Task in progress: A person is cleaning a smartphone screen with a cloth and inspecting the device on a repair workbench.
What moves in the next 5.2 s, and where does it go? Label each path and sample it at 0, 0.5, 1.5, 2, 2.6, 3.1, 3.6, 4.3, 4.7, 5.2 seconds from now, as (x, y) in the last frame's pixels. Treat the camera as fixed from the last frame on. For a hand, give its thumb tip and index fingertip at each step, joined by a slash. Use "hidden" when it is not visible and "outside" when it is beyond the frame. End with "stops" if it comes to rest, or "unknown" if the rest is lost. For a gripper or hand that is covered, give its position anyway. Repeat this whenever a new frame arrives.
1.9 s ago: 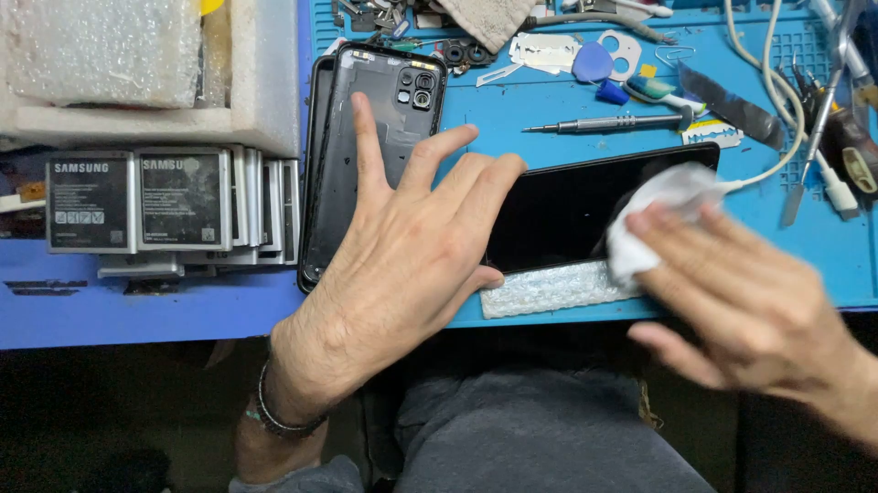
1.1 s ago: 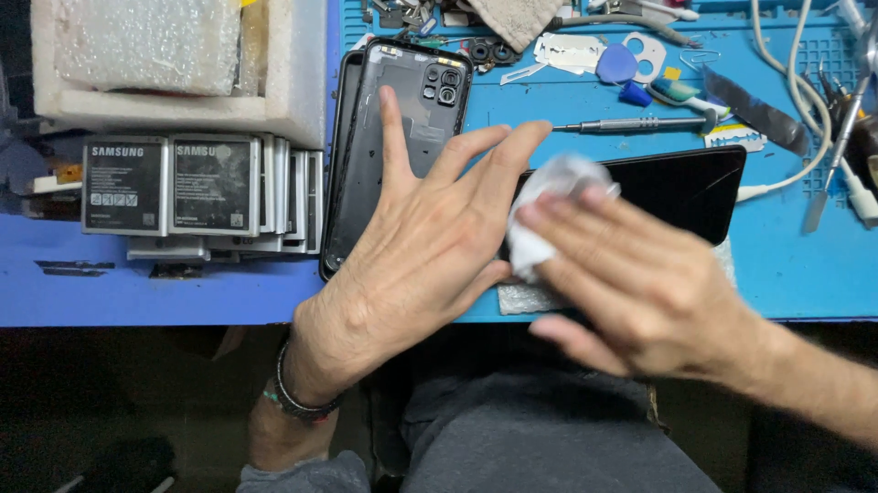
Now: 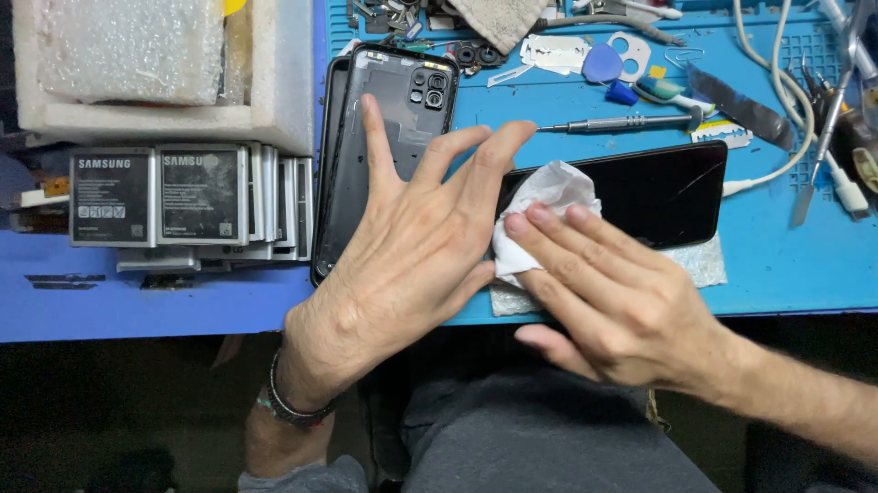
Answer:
white cleaning cloth: (545, 220) (635, 216) (649, 198) (693, 176) (691, 179) (660, 186) (609, 190) (700, 173) (681, 221) (721, 230)
left hand: (489, 272)/(522, 127) (506, 284)/(536, 153) (511, 284)/(539, 155) (511, 284)/(540, 155) (510, 285)/(537, 159) stops
right hand: (517, 332)/(512, 253) (583, 329)/(592, 246) (582, 321)/(608, 247) (611, 298)/(641, 208) (613, 269)/(633, 208) (598, 266)/(614, 205) (554, 278)/(565, 214) (630, 264)/(650, 186) (612, 326)/(635, 257) (644, 321)/(672, 253)

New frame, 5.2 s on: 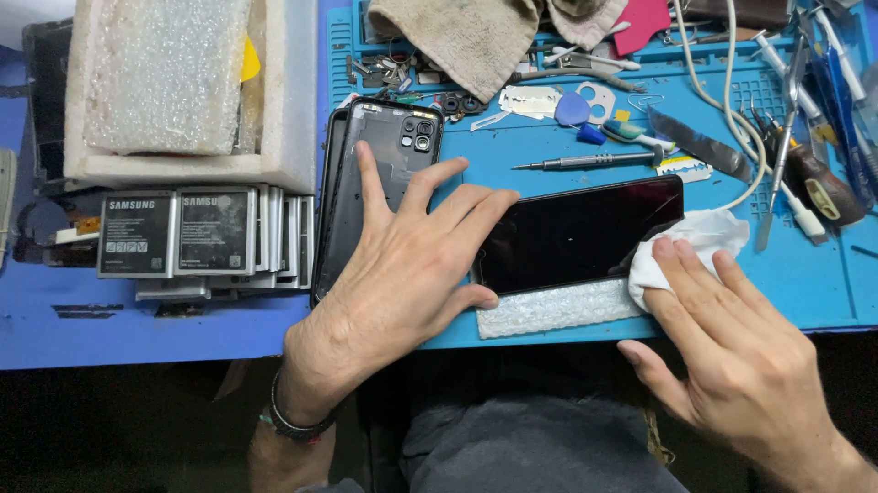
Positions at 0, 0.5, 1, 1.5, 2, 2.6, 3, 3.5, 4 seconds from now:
white cleaning cloth: (685, 256) (685, 212) (678, 184) (708, 240) (710, 226) (709, 244) (708, 257) (709, 262) (546, 274)
right hand: (622, 342)/(643, 278) (613, 294)/(648, 245) (596, 263)/(634, 208) (620, 307)/(665, 256) (625, 283)/(669, 237) (632, 316)/(667, 269) (642, 328)/(669, 280) (636, 333)/(669, 284) (495, 380)/(514, 313)

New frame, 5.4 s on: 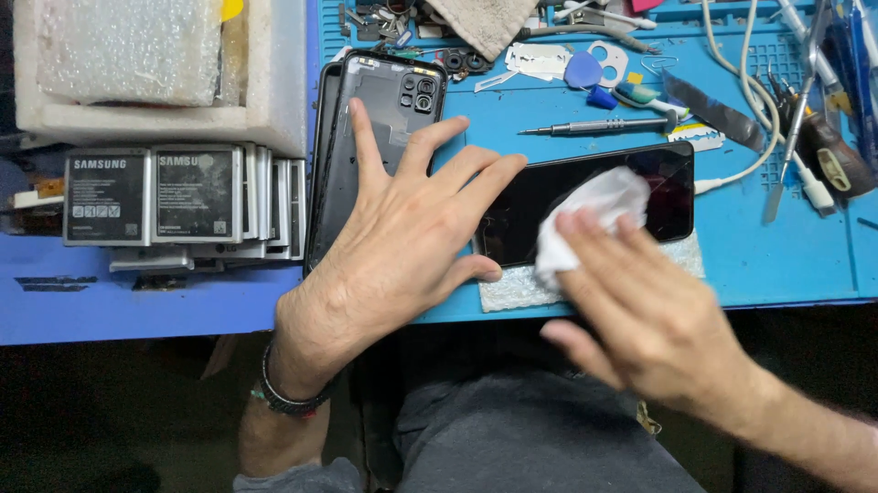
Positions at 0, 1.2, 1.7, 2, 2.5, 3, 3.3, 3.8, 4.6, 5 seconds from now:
white cleaning cloth: (591, 223) (526, 209) (516, 211) (555, 201) (622, 222) (656, 199) (646, 174) (607, 167) (555, 162) (550, 165)
left hand: (496, 281)/(518, 159) (501, 265)/(520, 130) (490, 265)/(519, 114) (498, 284)/(521, 120) (496, 279)/(533, 153) (498, 281)/(532, 159) (497, 281)/(526, 158) (500, 284)/(516, 116) (499, 276)/(510, 116) (492, 268)/(506, 117)
right hand: (545, 330)/(559, 264) (473, 338)/(490, 243) (460, 349)/(489, 254) (510, 320)/(527, 241) (572, 337)/(590, 258) (601, 324)/(618, 232) (581, 278)/(601, 193) (542, 258)/(566, 188) (498, 248)/(519, 188) (492, 246)/(517, 198)

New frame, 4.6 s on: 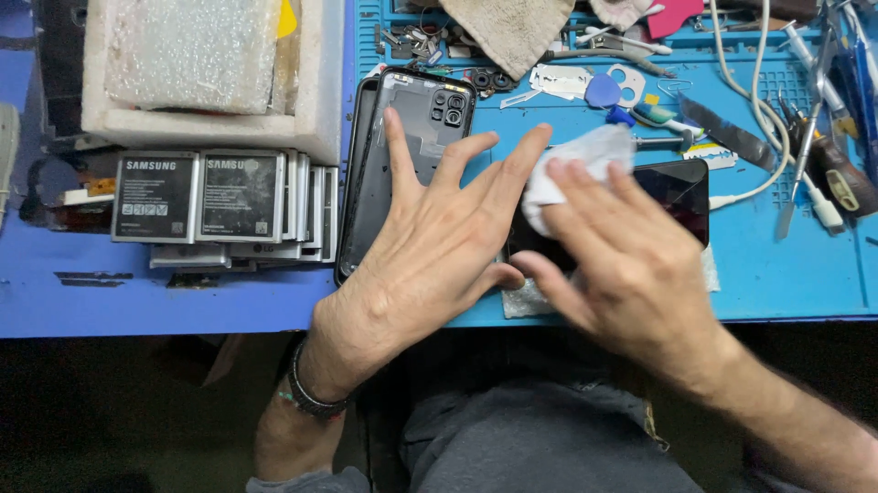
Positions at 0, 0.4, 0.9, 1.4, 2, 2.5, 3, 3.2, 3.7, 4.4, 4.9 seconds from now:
white cleaning cloth: (578, 175) (572, 178) (552, 199) (563, 251) (729, 237) (707, 183) (640, 171) (602, 193) (672, 216) (670, 235) (659, 178)
left hand: (518, 284)/(538, 131) (511, 276)/(534, 131) (513, 274)/(534, 132) (506, 280)/(536, 128) (518, 284)/(548, 135) (517, 286)/(549, 144) (516, 290)/(545, 144) (519, 290)/(548, 144) (517, 289)/(551, 144) (517, 288)/(554, 170) (516, 288)/(553, 169)
right hand: (520, 256)/(542, 199) (513, 254)/(539, 208) (483, 304)/(508, 231) (528, 326)/(531, 283) (700, 301)/(690, 254) (634, 258)/(663, 195) (570, 266)/(597, 195) (546, 290)/(564, 212) (603, 319)/(630, 248) (611, 338)/(634, 265) (592, 281)/(613, 203)

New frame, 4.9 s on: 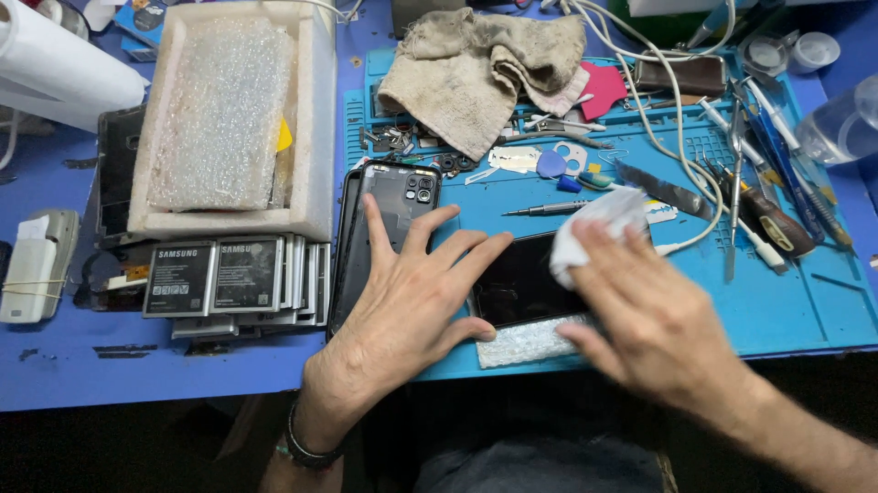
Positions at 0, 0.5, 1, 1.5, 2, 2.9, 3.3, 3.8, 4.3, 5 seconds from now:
white cleaning cloth: (598, 236) (536, 251) (507, 288) (493, 267) (489, 273) (489, 261) (495, 265) (557, 244) (519, 254) (655, 285)
left hand: (492, 339)/(508, 235) (492, 339)/(493, 209) (477, 324)/(484, 205) (496, 323)/(488, 205) (493, 315)/(488, 205) (495, 324)/(483, 204) (499, 322)/(486, 208) (495, 339)/(485, 206) (489, 336)/(488, 209) (492, 336)/(503, 236)
right hand: (554, 328)/(564, 259) (505, 348)/(515, 285) (480, 385)/(484, 323) (465, 351)/(463, 286) (458, 354)/(457, 286) (447, 344)/(454, 277) (458, 341)/(466, 280) (523, 308)/(530, 265) (483, 332)/(492, 273) (623, 338)/(628, 300)

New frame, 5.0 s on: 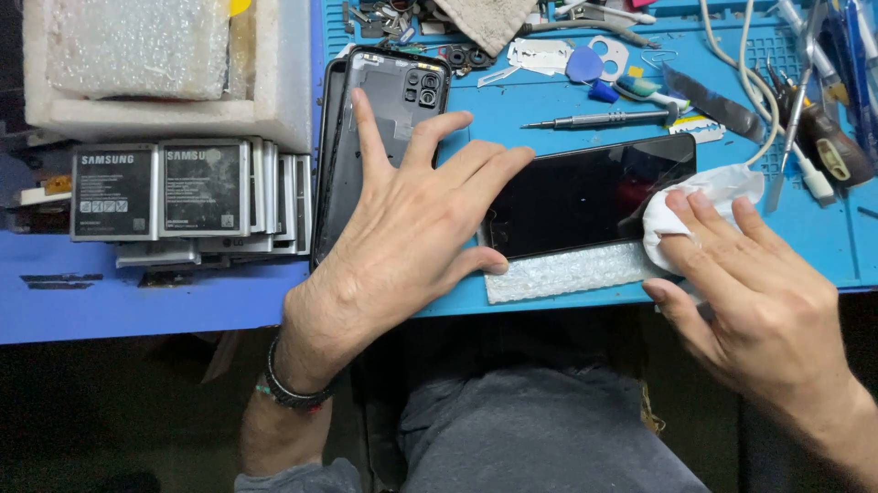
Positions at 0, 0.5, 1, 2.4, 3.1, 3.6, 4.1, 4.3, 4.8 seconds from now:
white cleaning cloth: (697, 216) (555, 250) (599, 245) (539, 244) (542, 252) (521, 215) (528, 251) (521, 203) (700, 231)
left hand: (502, 271)/(526, 152) (498, 270)/(527, 156) (501, 271)/(524, 157) (485, 270)/(517, 154) (492, 273)/(514, 157) (500, 296)/(510, 156) (490, 282)/(512, 155) (504, 292)/(512, 154) (502, 272)/(523, 151)
right hand: (651, 276)/(661, 234) (521, 328)/(526, 278) (570, 309)/(567, 269) (514, 310)/(513, 285) (519, 321)/(521, 285) (483, 289)/(491, 239) (499, 341)/(501, 286) (480, 286)/(487, 225) (661, 288)/(661, 239)

